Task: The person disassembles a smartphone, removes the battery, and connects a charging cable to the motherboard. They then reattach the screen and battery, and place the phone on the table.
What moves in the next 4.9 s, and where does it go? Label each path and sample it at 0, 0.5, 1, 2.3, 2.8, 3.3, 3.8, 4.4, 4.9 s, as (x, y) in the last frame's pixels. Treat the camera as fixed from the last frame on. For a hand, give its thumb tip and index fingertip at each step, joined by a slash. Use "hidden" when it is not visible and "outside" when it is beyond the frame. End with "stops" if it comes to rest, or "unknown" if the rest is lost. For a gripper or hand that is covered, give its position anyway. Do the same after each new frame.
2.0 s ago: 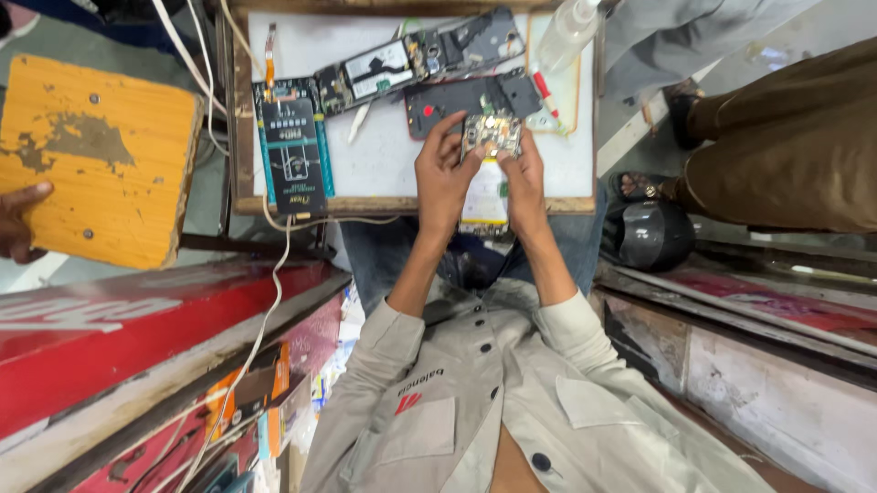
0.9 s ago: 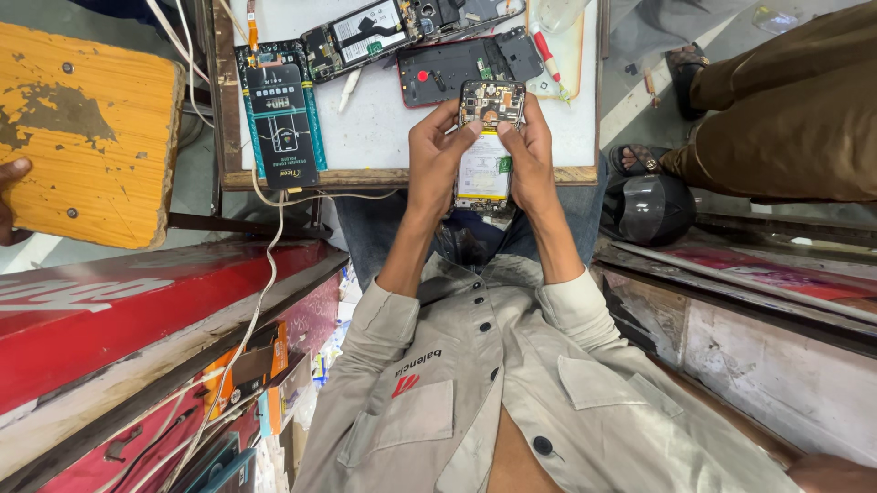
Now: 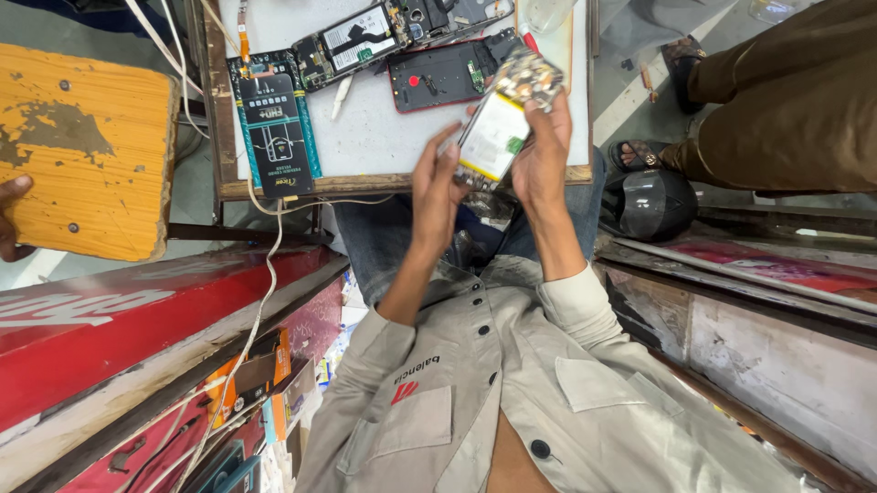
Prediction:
opened smartphone with black screen and exposed battery: (506, 120) (515, 109) (505, 129) (526, 144) (525, 143) (527, 144) (527, 144) (526, 145) (518, 147)
left hand: (451, 147)/(460, 125) (469, 156)/(471, 135) (460, 165)/(461, 149) (503, 145)/(507, 139) (501, 146)/(503, 144) (503, 149)/(503, 146) (503, 150)/(505, 147) (502, 150)/(503, 147) (493, 151)/(494, 148)
right hand: (526, 104)/(529, 67) (541, 111)/(562, 74) (538, 110)/(559, 97) (517, 117)/(519, 71) (514, 121)/(517, 71) (512, 124)/(519, 74) (514, 127)/(523, 77) (513, 125)/(521, 75) (505, 126)/(509, 81)

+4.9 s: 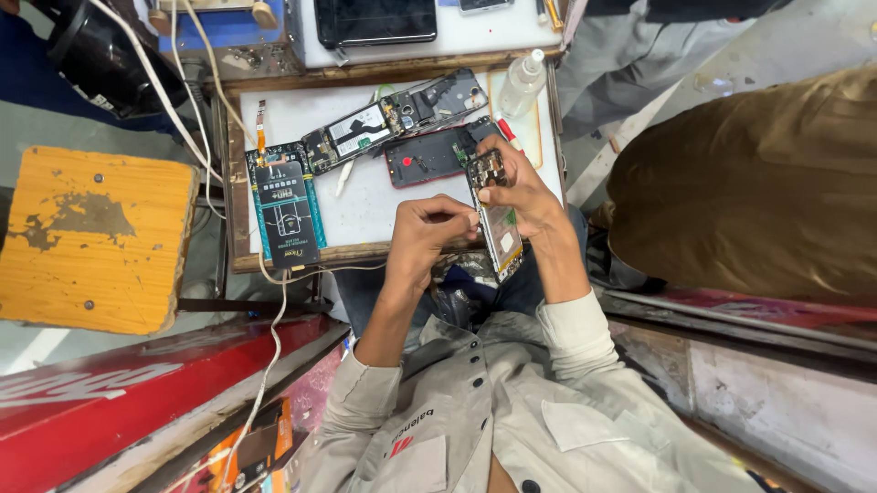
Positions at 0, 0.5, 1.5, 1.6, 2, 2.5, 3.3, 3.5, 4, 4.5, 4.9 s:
opened smartphone with black screen and exposed battery: (495, 214) (489, 215) (497, 213) (496, 214) (496, 213) (498, 213) (497, 213) (498, 215) (498, 218) (495, 215) (456, 182)
left hand: (472, 220)/(474, 217) (465, 219)/(467, 217) (473, 220)/(476, 217) (474, 219)/(477, 216) (475, 219)/(477, 216) (476, 219)/(478, 215) (477, 219)/(478, 216) (478, 221)/(479, 217) (477, 223)/(477, 219) (473, 218)/(476, 216) (459, 203)/(447, 199)
right hand: (481, 197)/(480, 159) (473, 200)/(473, 158) (481, 199)/(482, 159) (481, 199)/(483, 158) (481, 198)/(483, 157) (482, 198)/(483, 159) (483, 200)/(483, 160) (482, 201)/(482, 162) (481, 204)/(483, 165) (479, 200)/(483, 162) (466, 172)/(485, 130)

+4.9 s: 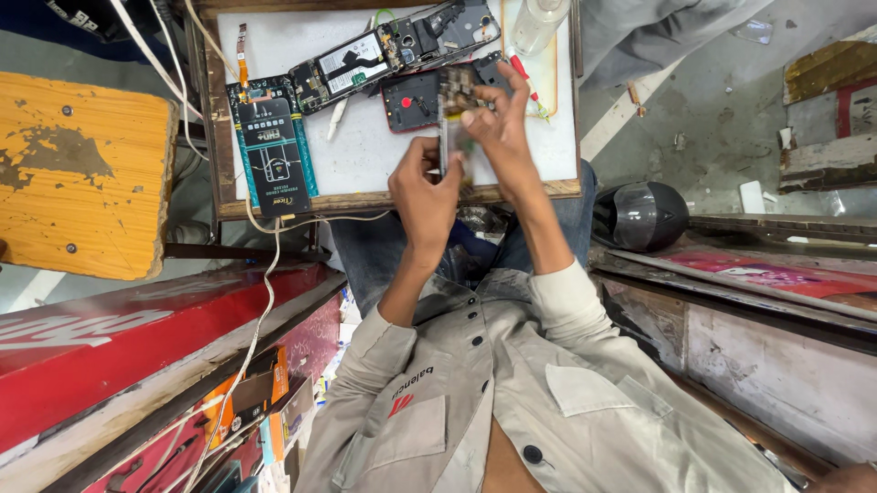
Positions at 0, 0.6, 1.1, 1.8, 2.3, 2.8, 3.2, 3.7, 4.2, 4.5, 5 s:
opened smartphone with black screen and exposed battery: (456, 130) (484, 116) (479, 115) (469, 107) (471, 112) (474, 103) stops
white charging cable: (336, 219) (336, 219) (336, 219) (336, 219) (321, 213) (330, 231) (329, 223) (328, 223) (324, 222) (317, 224) (322, 219)
left hand: (458, 154)/(446, 149) (456, 178)/(457, 165) (484, 194)/(458, 158) (413, 221)/(415, 223) (415, 186)/(414, 172) (435, 206)/(425, 193) (438, 194)/(429, 182) (437, 190)/(428, 181) (430, 191)/(423, 180) (421, 193)/(413, 182) (425, 172)/(429, 172)
right hand: (467, 118)/(491, 69) (533, 97)/(456, 91) (500, 111)/(477, 80) (458, 161)/(471, 90) (460, 177)/(469, 95) (457, 166)/(469, 89) (450, 166)/(469, 86) (450, 164)/(471, 85) (444, 167)/(471, 80) (438, 173)/(468, 81) (436, 172)/(474, 86)

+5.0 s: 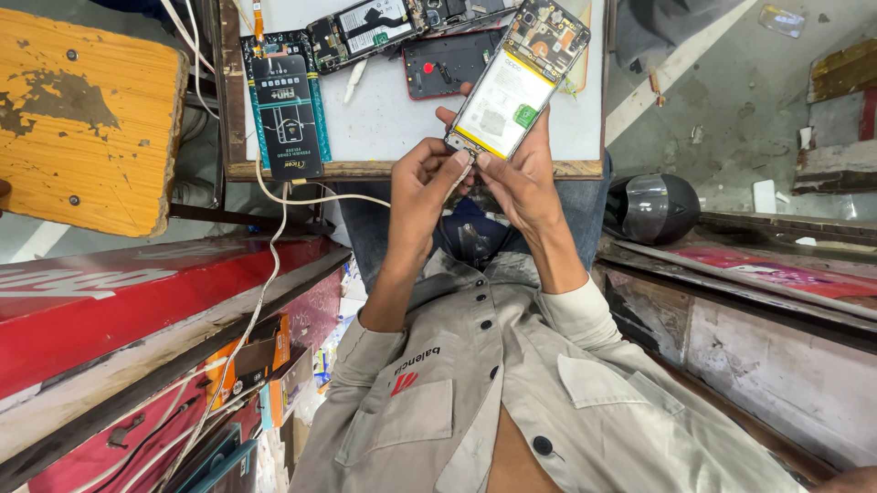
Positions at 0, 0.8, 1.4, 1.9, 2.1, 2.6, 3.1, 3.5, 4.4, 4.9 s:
opened smartphone with black screen and exposed battery: (517, 85) (494, 80) (541, 85) (526, 71) (514, 66) (508, 68) (509, 64) (499, 67) (492, 62) (492, 61)
left hand: (464, 155)/(466, 155) (465, 158)/(456, 148) (483, 179)/(480, 156) (458, 146)/(452, 121) (461, 125)/(459, 108) (459, 133)/(458, 134) (464, 127)/(460, 130) (462, 105)/(463, 93) (456, 99)/(458, 90) (455, 99)/(457, 90)
right hand: (479, 156)/(522, 71) (481, 155)/(513, 79) (490, 159)/(526, 111) (502, 129)/(515, 83) (492, 119)/(499, 81) (486, 112)/(495, 76) (488, 106)/(494, 72) (482, 108)/(484, 75) stops

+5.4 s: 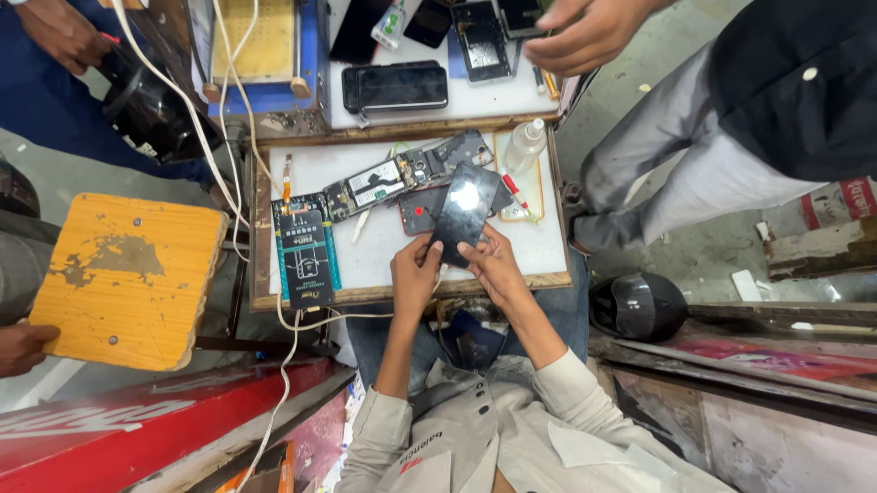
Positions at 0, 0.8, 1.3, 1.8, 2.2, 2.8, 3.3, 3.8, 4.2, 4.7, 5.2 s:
left hand: (439, 243)/(441, 238) (441, 240)/(439, 227) (449, 207)/(452, 200) (449, 205)/(452, 202) (448, 208)/(449, 201) (448, 206)/(450, 202) (447, 207)/(449, 205) (441, 206)/(446, 201) (447, 198)/(446, 203) (442, 205)/(440, 189) (450, 207)/(446, 200)

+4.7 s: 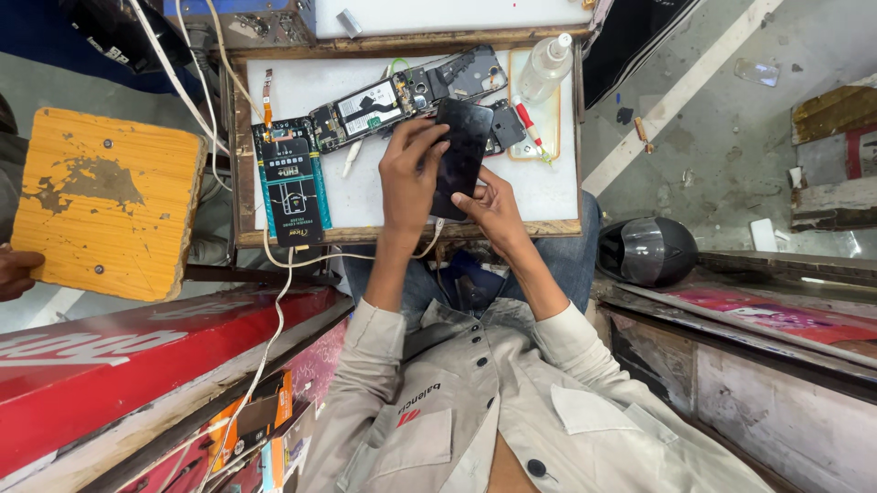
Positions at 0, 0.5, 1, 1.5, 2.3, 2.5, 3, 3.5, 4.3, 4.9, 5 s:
opened smartphone with black screen and exposed battery: (459, 159) (460, 162) (459, 164) (458, 161) (457, 161) (459, 160) (451, 165) (447, 166) stops
left hand: (444, 144)/(442, 124) (452, 147)/(448, 138) (439, 146)/(440, 142) (391, 146)/(407, 164) (224, 232)/(209, 217) (300, 218)/(297, 201) (426, 189)/(434, 180) (440, 191)/(438, 184) stops

